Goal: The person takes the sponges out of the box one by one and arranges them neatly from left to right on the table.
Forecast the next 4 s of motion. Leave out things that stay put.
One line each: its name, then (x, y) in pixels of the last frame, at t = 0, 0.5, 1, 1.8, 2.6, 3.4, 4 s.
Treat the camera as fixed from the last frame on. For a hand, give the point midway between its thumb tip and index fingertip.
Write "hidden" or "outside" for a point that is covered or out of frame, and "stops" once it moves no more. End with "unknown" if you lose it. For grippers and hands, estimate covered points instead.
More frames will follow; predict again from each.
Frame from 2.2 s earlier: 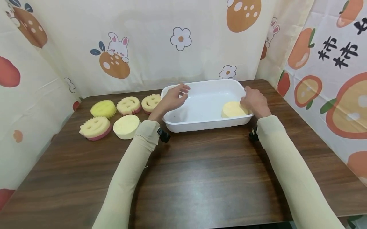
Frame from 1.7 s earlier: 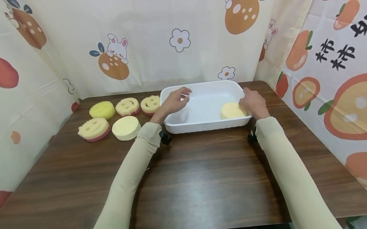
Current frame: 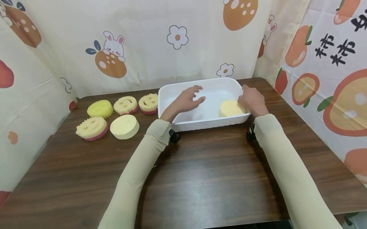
left hand: (204, 93) (209, 94) (214, 96) (220, 99) (226, 100) (231, 100) (230, 102)

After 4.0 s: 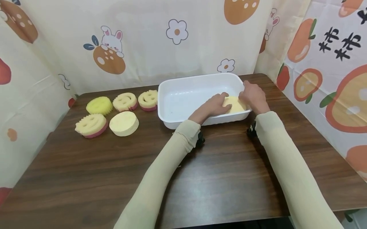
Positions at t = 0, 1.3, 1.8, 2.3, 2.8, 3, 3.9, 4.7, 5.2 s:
round pale yellow sponge: (233, 105) (233, 104) (232, 104) (232, 104) (231, 104) (231, 103) (230, 103) (224, 102) (223, 100)
left hand: (230, 99) (230, 101) (229, 101) (228, 102) (228, 101) (227, 102) (228, 97) (221, 94) (221, 91)

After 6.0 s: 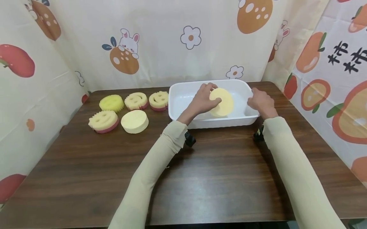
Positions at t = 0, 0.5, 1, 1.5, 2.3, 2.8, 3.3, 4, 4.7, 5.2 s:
round pale yellow sponge: (221, 102) (215, 100) (206, 98) (197, 97) (180, 96) (171, 95) (162, 98) (155, 103) (154, 108) (157, 112)
left hand: (219, 94) (212, 91) (203, 89) (192, 88) (174, 88) (165, 86) (157, 87) (150, 92) (151, 97) (154, 101)

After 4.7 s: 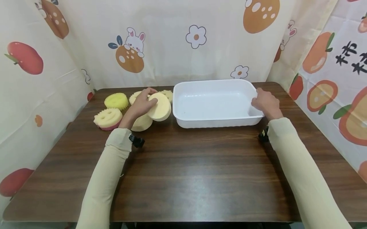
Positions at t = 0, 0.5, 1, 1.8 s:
round pale yellow sponge: (159, 107) (161, 110) (162, 113) (164, 114)
left hand: (156, 96) (159, 100) (161, 102) (163, 105)

